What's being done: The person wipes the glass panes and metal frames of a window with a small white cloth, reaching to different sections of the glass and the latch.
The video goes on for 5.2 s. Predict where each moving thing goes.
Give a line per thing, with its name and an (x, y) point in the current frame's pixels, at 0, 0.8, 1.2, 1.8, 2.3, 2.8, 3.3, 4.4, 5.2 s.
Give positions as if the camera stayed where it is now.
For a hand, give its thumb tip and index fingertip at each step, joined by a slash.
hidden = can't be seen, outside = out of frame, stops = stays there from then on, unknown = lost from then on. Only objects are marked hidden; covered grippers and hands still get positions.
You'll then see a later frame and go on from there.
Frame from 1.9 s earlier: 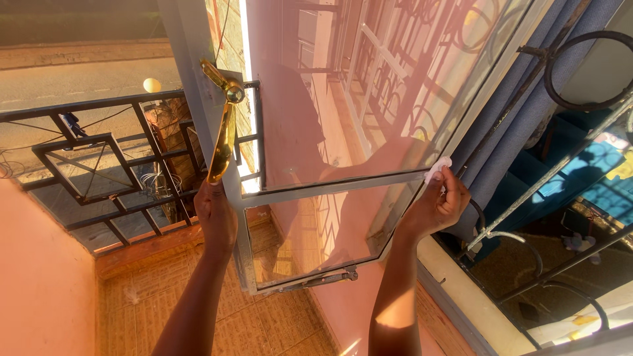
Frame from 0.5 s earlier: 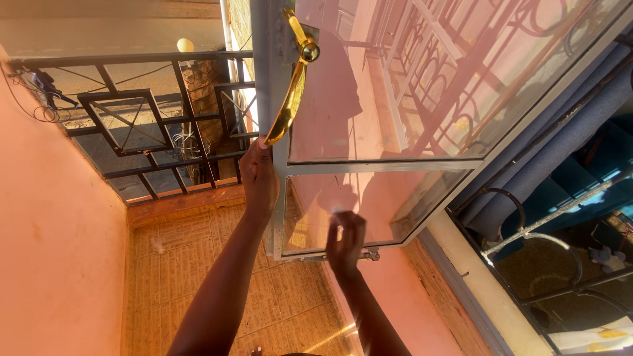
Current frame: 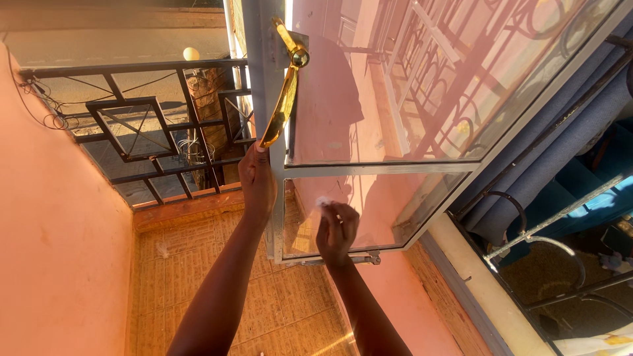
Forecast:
small white cloth: (323, 204) (399, 216) (419, 229) (488, 321) outside outside outside outside outside
left hand: (260, 146)/(278, 152) (246, 147)/(263, 160) (225, 157)/(243, 163) (352, 259)/(341, 250) (457, 319)/(459, 312) (547, 340)/(550, 310) (632, 333)/(613, 293) outside outside
right hand: (326, 212)/(324, 206) (390, 216)/(396, 215) (410, 235)/(418, 231) (485, 329)/(491, 325) outside outside outside outside outside

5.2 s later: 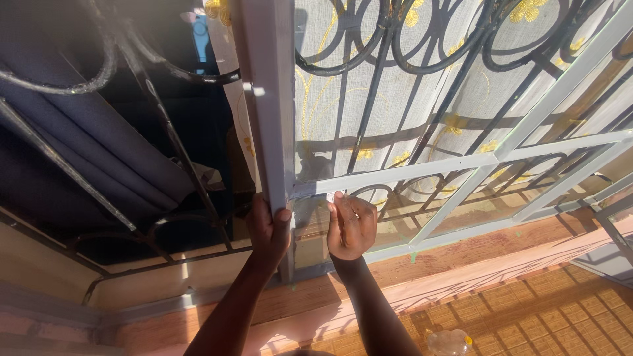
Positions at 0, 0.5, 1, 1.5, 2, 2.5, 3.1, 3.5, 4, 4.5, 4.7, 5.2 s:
small white cloth: (334, 198) (351, 210) (325, 229) (294, 245) (275, 240) (290, 224) (307, 207) (306, 204) (304, 207) (318, 261) (327, 248) (299, 175)
left hand: (287, 210)/(280, 205) (289, 213)/(280, 210) (277, 234)/(258, 224) (283, 255)/(284, 233) (265, 244)/(266, 226) (280, 193)/(277, 186) (294, 205)/(310, 198) (299, 205)/(310, 196) (289, 205)/(296, 194) (300, 264)/(295, 250) (313, 255)/(312, 246) (281, 174)/(256, 152)
right hand: (329, 205)/(336, 199) (341, 218)/(341, 215) (324, 235)/(331, 223) (301, 244)/(295, 235) (303, 235)/(297, 230) (361, 214)/(359, 209) (362, 212)/(359, 207) (364, 211)/(362, 208) (361, 212)/(359, 208) (311, 263)/(316, 231) (326, 261)/(328, 238) (323, 185)/(322, 181)

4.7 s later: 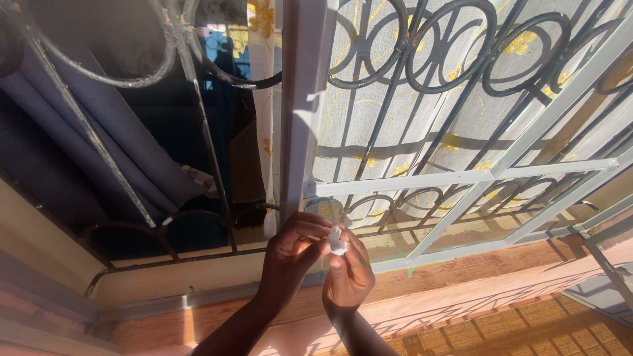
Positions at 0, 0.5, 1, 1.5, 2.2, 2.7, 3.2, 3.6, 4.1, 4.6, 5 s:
small white cloth: (337, 240) (318, 170) (340, 146) (378, 112) outside outside outside outside outside outside outside
left hand: (326, 245)/(326, 236) (305, 165)/(287, 143) (297, 159)/(277, 121) (294, 160)/(283, 129) (289, 159)/(279, 126) (290, 155)/(279, 124) outside outside outside outside outside
right hand: (335, 253)/(338, 233) (338, 181)/(339, 177) (369, 148)/(371, 138) (394, 127)/(393, 115) outside outside outside outside outside outside outside

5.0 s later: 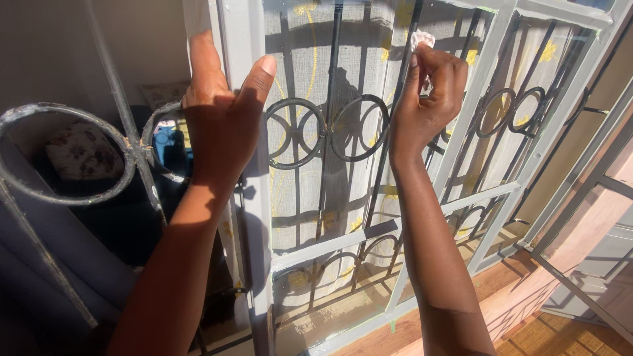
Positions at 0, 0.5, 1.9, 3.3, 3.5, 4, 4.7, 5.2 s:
small white cloth: (422, 41) outside (303, 145) (455, 133) (432, 190) (393, 216) (311, 234) (377, 249)
left hand: (266, 61)/(233, 38) (244, 57)/(233, 35) (230, 56)/(220, 42) (274, 210)/(243, 198) (269, 221)/(258, 211) (260, 223)/(252, 223) (265, 223)/(253, 232) (261, 269)/(242, 254)
right hand: (409, 60)/(409, 52) (361, 10)/outside (329, 160)/(321, 152) (453, 150)/(455, 138) (427, 195)/(430, 188) (391, 223)/(389, 215) (324, 247)/(315, 235) (369, 258)/(372, 252)

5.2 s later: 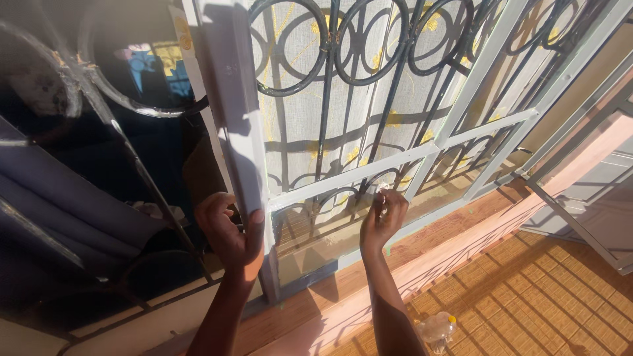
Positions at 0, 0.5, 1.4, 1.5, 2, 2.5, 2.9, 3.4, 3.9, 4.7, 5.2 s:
small white cloth: (384, 189) (394, 188) (398, 186) (399, 184) (413, 181) (412, 184) (405, 193) (394, 202) (337, 244) (373, 222) (292, 252)
left hand: (261, 214)/(238, 198) (266, 222)/(258, 209) (266, 223)/(262, 219) (267, 222)/(262, 218) (265, 221)/(261, 214) (264, 221)/(260, 213) (266, 220)/(263, 221) (260, 224)/(258, 223) (262, 223)/(261, 220) (264, 223)/(262, 222) (263, 231)/(260, 231)
right hand: (374, 198)/(378, 192) (388, 197)/(391, 190) (391, 194)/(392, 191) (398, 190)/(401, 189) (405, 187)/(409, 177) (408, 186)/(417, 186) (403, 195)/(412, 189) (391, 204)/(393, 207) (342, 243)/(345, 239) (371, 227)/(375, 227) (302, 252)/(297, 248)

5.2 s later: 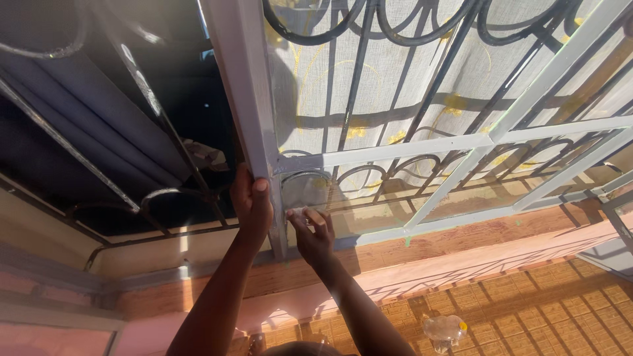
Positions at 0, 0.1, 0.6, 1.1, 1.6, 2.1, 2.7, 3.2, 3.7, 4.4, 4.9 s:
small white cloth: (295, 214) (286, 223) (313, 215) (368, 217) (462, 207) (560, 186) (544, 163) (586, 143) (588, 145) (470, 181) (518, 156)
left hand: (260, 185)/(262, 185) (259, 186)/(262, 184) (268, 191)/(269, 175) (309, 222)/(289, 219) (407, 236)/(408, 228) (478, 221)/(482, 215) (510, 193)/(514, 193) (494, 189)/(497, 187) stops
right hand: (305, 216)/(299, 211) (299, 222)/(290, 219) (331, 210)/(323, 209) (370, 220)/(369, 214) (472, 213)/(465, 207) (548, 195)/(563, 189) (536, 171)/(549, 166) (583, 151)/(597, 145) (574, 155)/(585, 149) (475, 184)/(479, 178) (512, 163)/(525, 155)

